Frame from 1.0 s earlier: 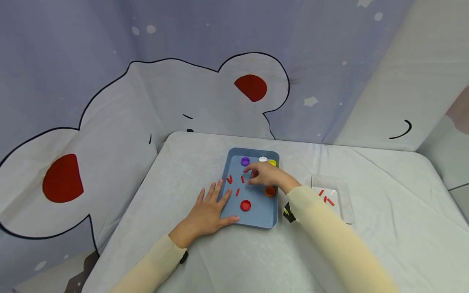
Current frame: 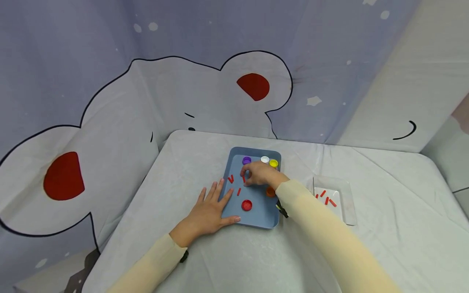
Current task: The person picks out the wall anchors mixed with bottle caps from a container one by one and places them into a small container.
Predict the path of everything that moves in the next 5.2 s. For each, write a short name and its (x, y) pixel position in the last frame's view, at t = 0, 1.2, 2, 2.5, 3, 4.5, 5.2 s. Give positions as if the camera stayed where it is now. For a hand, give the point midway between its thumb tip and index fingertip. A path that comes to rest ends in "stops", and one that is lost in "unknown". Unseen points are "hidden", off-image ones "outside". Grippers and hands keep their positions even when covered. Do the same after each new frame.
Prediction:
red wall anchor: (244, 178) (266, 173) (302, 173) (317, 181) (327, 190) hidden (317, 193)
right hand: (241, 181) (264, 175) (300, 175) (315, 183) (324, 192) (272, 183) (247, 186)

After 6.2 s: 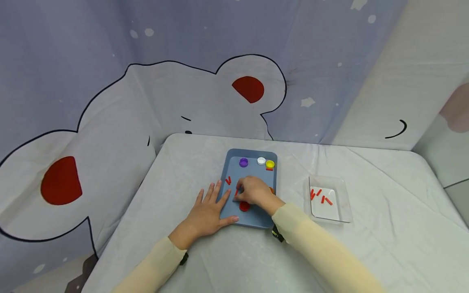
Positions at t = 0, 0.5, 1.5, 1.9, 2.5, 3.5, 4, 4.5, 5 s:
red wall anchor: (237, 193) hidden hidden (239, 193) (263, 189) (313, 192) (324, 194) (325, 211) (325, 211)
right hand: (234, 194) (234, 196) (233, 198) (237, 196) (259, 193) (309, 194) (320, 197) (319, 195) (296, 191)

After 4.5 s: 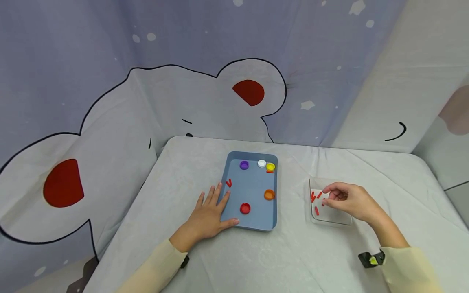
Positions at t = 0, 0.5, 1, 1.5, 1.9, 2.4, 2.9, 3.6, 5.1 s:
red wall anchor: (230, 181) (230, 181) (230, 181) (230, 181) (230, 181) (230, 181) (230, 181) (230, 182) (290, 176)
right hand: (319, 197) (297, 194) (273, 189) (251, 187) (239, 181) (232, 181) (228, 183) (228, 183) (286, 180)

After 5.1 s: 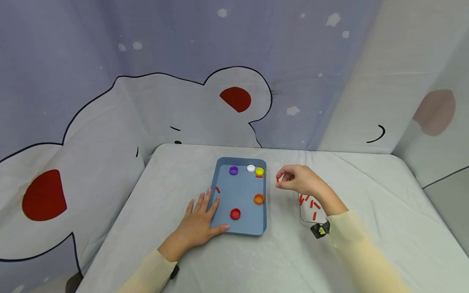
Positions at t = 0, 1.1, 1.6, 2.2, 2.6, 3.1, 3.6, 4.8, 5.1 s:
red wall anchor: (278, 179) (309, 200) (303, 208) stops
right hand: (274, 183) (307, 196) (287, 190) (249, 185) (235, 185) (222, 188) (217, 191) (218, 191) (222, 191)

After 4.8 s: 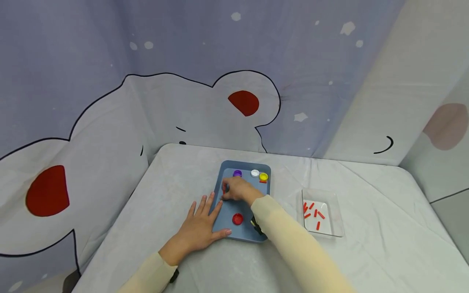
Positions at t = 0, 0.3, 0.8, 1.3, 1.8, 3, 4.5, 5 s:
red wall anchor: (224, 192) (228, 191) (241, 191) (272, 192) (300, 197) (328, 198) hidden hidden
right hand: (221, 194) (226, 194) (238, 193) (270, 194) (296, 199) (323, 199) (266, 182) (261, 183)

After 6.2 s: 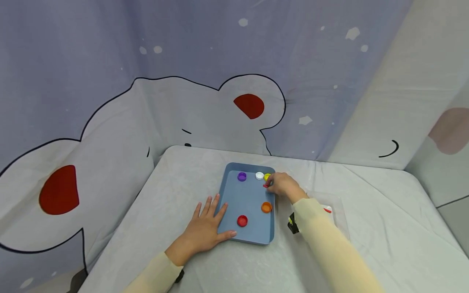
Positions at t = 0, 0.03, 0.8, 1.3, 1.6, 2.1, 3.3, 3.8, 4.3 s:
red wall anchor: (266, 186) (266, 186) (263, 189) (263, 185) (264, 186) (262, 186) (260, 192) stops
right hand: (264, 189) (264, 189) (264, 189) (262, 187) (263, 188) (261, 188) (257, 192) stops

